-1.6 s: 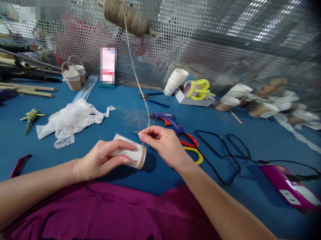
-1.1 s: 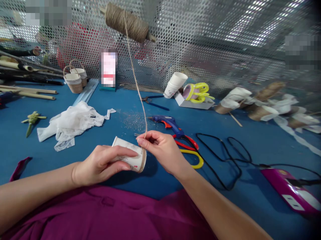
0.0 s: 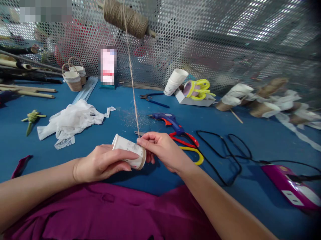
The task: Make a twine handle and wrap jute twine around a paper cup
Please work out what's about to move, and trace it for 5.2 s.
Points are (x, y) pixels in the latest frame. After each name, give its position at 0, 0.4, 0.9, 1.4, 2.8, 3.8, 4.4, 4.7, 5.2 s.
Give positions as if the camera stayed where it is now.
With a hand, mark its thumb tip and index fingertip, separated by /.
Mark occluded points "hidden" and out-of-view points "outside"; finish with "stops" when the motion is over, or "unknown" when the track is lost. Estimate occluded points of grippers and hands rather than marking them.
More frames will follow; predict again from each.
white paper cup: (129, 151) (130, 143) (125, 146) (125, 147) (125, 150) (119, 136) stops
jute twine strand: (132, 81) (135, 83) (130, 80) (131, 84) (124, 87) (127, 77) (129, 79) (127, 78) (126, 80)
scissors with red and yellow handles: (183, 145) (183, 145) (183, 145) (183, 145) (183, 145) (171, 143) (171, 147) stops
left hand: (130, 166)/(136, 158) (131, 168)/(139, 148) (133, 150)/(133, 133) (132, 153)/(133, 137) (129, 157)/(131, 138) (125, 139)/(124, 125) (126, 142)/(125, 128) stops
right hand: (136, 140)/(140, 146) (138, 134)/(141, 138) (133, 139)/(137, 140) (139, 114)/(137, 122) (145, 134)/(139, 130) (171, 146)/(166, 142) (174, 126)/(178, 127) (177, 173)/(174, 159) (199, 179)/(200, 186)

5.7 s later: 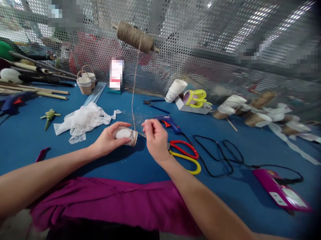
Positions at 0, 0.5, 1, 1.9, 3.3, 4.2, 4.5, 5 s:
white paper cup: (126, 136) (132, 125) (127, 129) (128, 130) (127, 132) (128, 133) (128, 133) (126, 130)
jute twine strand: (134, 88) (137, 81) (135, 84) (133, 87) stops
blue hot glue gun: (168, 122) (168, 122) (168, 122) (168, 122) (168, 122) (168, 122) (166, 122) (163, 114)
left hand: (131, 139)/(130, 127) (139, 124)/(133, 114) (134, 128)/(130, 120) (131, 130)/(129, 117) (131, 131)/(133, 122) (133, 132)/(135, 125) (132, 132)/(134, 128) (128, 126)/(128, 125)
right hand: (148, 120)/(145, 127) (150, 124)/(143, 128) (139, 131)/(139, 132) (140, 132)/(138, 133) (138, 133)/(137, 135) (168, 117)/(168, 116) (170, 128)/(170, 125) (157, 124)/(159, 124)

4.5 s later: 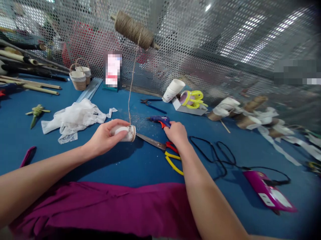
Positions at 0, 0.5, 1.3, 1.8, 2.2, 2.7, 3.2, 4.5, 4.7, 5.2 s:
white paper cup: (123, 133) (121, 130) (116, 126) (117, 126) stops
blue hot glue gun: (162, 121) (161, 114) (149, 125) (148, 127) stops
left hand: (128, 132)/(130, 127) (124, 125)/(124, 124) (119, 120)/(119, 120) (120, 120)/(120, 121) (120, 120)/(120, 122) (120, 120)/(120, 121) stops
right hand: (166, 127)/(166, 125) (154, 124)/(156, 124) (142, 132)/(147, 140) (143, 135)/(145, 139) (143, 135)/(145, 139) (143, 135)/(147, 140) (143, 137)/(147, 142) (145, 135)/(153, 141) stops

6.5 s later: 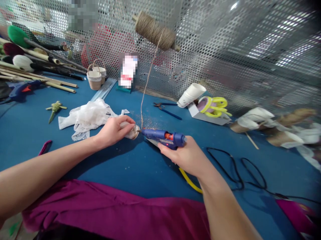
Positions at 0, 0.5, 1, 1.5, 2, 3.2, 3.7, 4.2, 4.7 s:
blue hot glue gun: (167, 138) (165, 139) (167, 136) (165, 133) (165, 136) (163, 132) (165, 133) (179, 123) (177, 124)
left hand: (133, 125)/(133, 126) (133, 125)/(132, 125) (134, 126)/(134, 127) (133, 127)/(134, 127) (132, 125)/(132, 126) (133, 128)/(134, 128) (133, 127)/(134, 127) (132, 125)/(133, 125) (135, 134)/(139, 130)
right hand: (160, 144)/(168, 151) (159, 146)/(165, 153) (160, 143)/(167, 151) (159, 141)/(166, 148) (159, 143)/(167, 151) (159, 140)/(165, 147) (160, 141)/(164, 149) (169, 130)/(168, 132) (175, 126)/(177, 132)

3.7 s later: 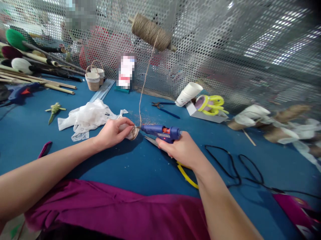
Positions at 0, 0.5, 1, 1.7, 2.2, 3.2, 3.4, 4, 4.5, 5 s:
white paper cup: (129, 131) (128, 130) (132, 132) (143, 153) (140, 149) (139, 148) (139, 149) (139, 148) (139, 145) (138, 145)
jute twine strand: (144, 85) (144, 85) (145, 87) (149, 93) (146, 99) (148, 97) (147, 96) stops
blue hot glue gun: (163, 132) (176, 121) (175, 123) (181, 128) stops
left hand: (132, 127)/(132, 127) (130, 124)/(132, 125) (134, 133)/(138, 130) (143, 166)/(153, 167) (143, 151)/(147, 143) (144, 147)/(145, 142) (143, 147)/(145, 142) (142, 149)/(146, 144) (140, 148)/(143, 144) (140, 145)/(141, 140)
right hand: (158, 140)/(163, 147) (167, 129)/(166, 131) (174, 125)/(176, 131) (151, 130)/(135, 139) (160, 128)/(159, 130) (158, 125)/(158, 128) (157, 126)/(157, 129) (154, 128)/(153, 131) (151, 131)/(151, 133) (145, 133)/(146, 136)

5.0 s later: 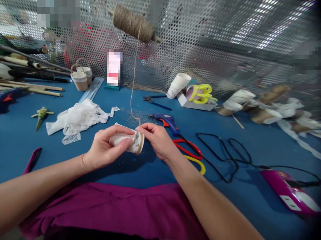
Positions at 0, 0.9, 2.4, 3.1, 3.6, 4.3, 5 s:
white paper cup: (128, 140) (123, 132) (129, 138) (130, 144) (127, 135) (122, 129) (122, 129)
jute twine strand: (132, 90) (128, 87) (130, 89) (132, 85) (131, 83) stops
blue hot glue gun: (168, 122) (168, 122) (168, 122) (168, 122) (167, 116) (159, 123) (157, 128)
left hand: (131, 140)/(131, 135) (126, 126)/(126, 123) (132, 140)/(136, 132) (134, 144)/(138, 141) (128, 134)/(132, 133) (122, 126)/(126, 126) (123, 126)/(127, 126)
right hand: (136, 128)/(137, 131) (132, 136)/(135, 136) (140, 126)/(139, 129) (146, 123)/(145, 125) (167, 124)/(169, 118) (151, 132)/(157, 139) (152, 136)/(151, 136)

